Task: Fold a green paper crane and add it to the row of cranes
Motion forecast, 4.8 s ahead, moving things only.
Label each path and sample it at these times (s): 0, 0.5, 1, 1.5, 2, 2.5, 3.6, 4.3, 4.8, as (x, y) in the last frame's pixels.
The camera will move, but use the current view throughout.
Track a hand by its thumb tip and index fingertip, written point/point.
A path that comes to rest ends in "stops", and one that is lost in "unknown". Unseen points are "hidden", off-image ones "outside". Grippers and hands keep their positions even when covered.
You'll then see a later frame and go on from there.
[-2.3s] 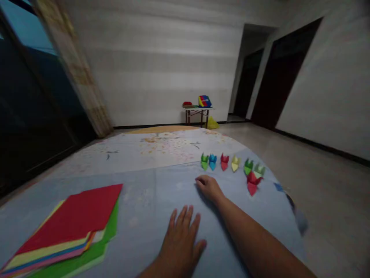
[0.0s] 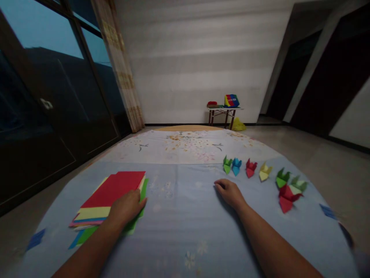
green paper sheet: hidden hidden (139, 202) (149, 184) (188, 198) (200, 197) (201, 198) (203, 199) (202, 202)
right hand: (216, 185)/(213, 184) (215, 183)/(212, 182) (216, 184)/(212, 183) (216, 185)/(212, 185) (205, 187)/(204, 181) (215, 189)/(212, 174) (217, 223)/(210, 207) (218, 201)/(215, 203) (219, 203)/(218, 201)

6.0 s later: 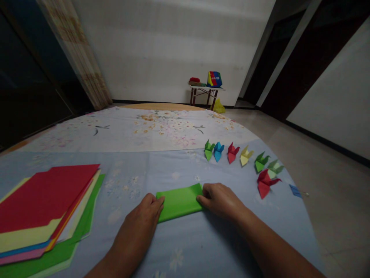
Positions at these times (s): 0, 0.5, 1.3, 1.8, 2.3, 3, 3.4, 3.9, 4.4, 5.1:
left hand: (163, 206)/(166, 209) (163, 207)/(164, 209) (162, 206)/(164, 206) (163, 206)/(165, 205) (167, 211)/(166, 204) (167, 214)/(166, 202) (168, 214)/(166, 201) (162, 217)/(166, 199) (168, 221)/(169, 215) (177, 227)/(175, 203)
right hand: (200, 198)/(205, 200) (200, 198)/(206, 200) (199, 198)/(200, 185) (199, 198)/(200, 185) (195, 199)/(186, 189) (193, 256)/(187, 212) (203, 219)/(201, 197) (189, 213)/(181, 197) (187, 210)/(182, 192) (193, 225)/(190, 203)

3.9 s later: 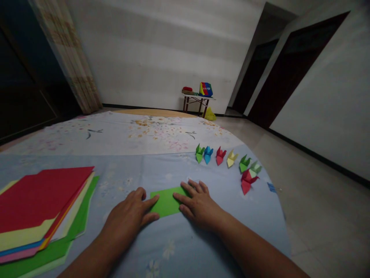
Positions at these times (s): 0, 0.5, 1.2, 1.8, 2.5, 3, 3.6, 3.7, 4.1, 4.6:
left hand: (156, 214)/(160, 198) (161, 215)/(163, 211) (170, 221)/(169, 200) (167, 230)/(167, 200) (169, 211)/(167, 218) (171, 210)/(171, 215) (170, 227)/(172, 206) (171, 228)/(172, 206) stops
right hand: (181, 208)/(174, 195) (179, 205)/(175, 190) (185, 218)/(182, 199) (184, 232)/(178, 221) (183, 200)/(183, 198) (184, 204)/(184, 203) (183, 201)/(181, 181) stops

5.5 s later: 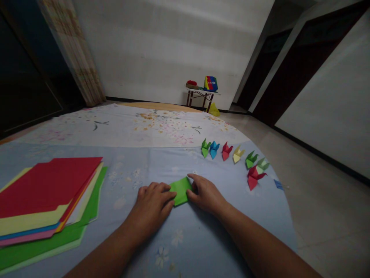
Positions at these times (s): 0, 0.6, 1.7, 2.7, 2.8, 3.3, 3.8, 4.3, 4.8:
green paper sheet: (181, 191) (180, 191) (180, 191) (183, 191) (183, 191) (182, 190) (181, 189) (178, 189) (172, 189)
left hand: (172, 202)/(178, 196) (171, 205)/(177, 196) (177, 206)/(178, 196) (176, 204)/(177, 196) (176, 204)/(177, 196) (176, 204)/(177, 195) (175, 203)/(173, 192) (173, 194)/(169, 178) (178, 200)/(178, 184)
right hand: (189, 192)/(187, 175) (189, 192)/(187, 175) (189, 192)/(187, 176) (189, 198)/(194, 172) (195, 195)/(199, 171) (184, 204)/(190, 174) (197, 186)/(195, 172) (187, 194)/(184, 174) (184, 185)/(180, 179)

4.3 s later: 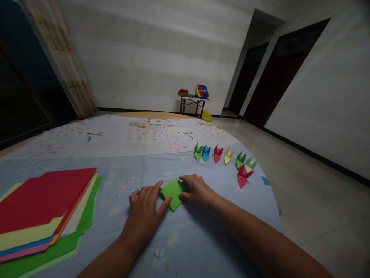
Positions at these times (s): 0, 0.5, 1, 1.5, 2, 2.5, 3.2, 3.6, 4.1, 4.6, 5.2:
left hand: (168, 198)/(164, 183) (172, 202)/(172, 187) (171, 210)/(176, 202) (176, 213)/(177, 202) (176, 213)/(179, 202) (178, 213)/(182, 196) (179, 213)/(182, 199) (179, 213)/(181, 199) stops
right hand: (181, 197)/(178, 178) (178, 188)/(174, 182) (190, 193)/(183, 189) (194, 192)/(187, 195) (190, 189)/(189, 188) (185, 184)/(189, 184) (184, 185)/(188, 183) (184, 185)/(187, 182) (183, 186)/(186, 172) (185, 188)/(193, 168) (196, 180)/(201, 164)

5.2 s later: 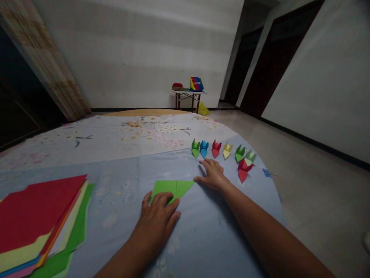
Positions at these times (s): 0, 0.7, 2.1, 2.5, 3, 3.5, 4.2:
left hand: (178, 213)/(181, 202) (176, 217)/(181, 204) (175, 212)/(178, 203) (172, 202)/(171, 197) (161, 186)/(157, 186) (157, 197)/(155, 183) (166, 204)/(169, 199)
right hand: (195, 179)/(199, 162) (188, 187)/(192, 167) (188, 185)/(190, 183) (178, 183)/(175, 178) (179, 182)/(177, 181) (179, 188)/(176, 183) (191, 214)/(180, 202)

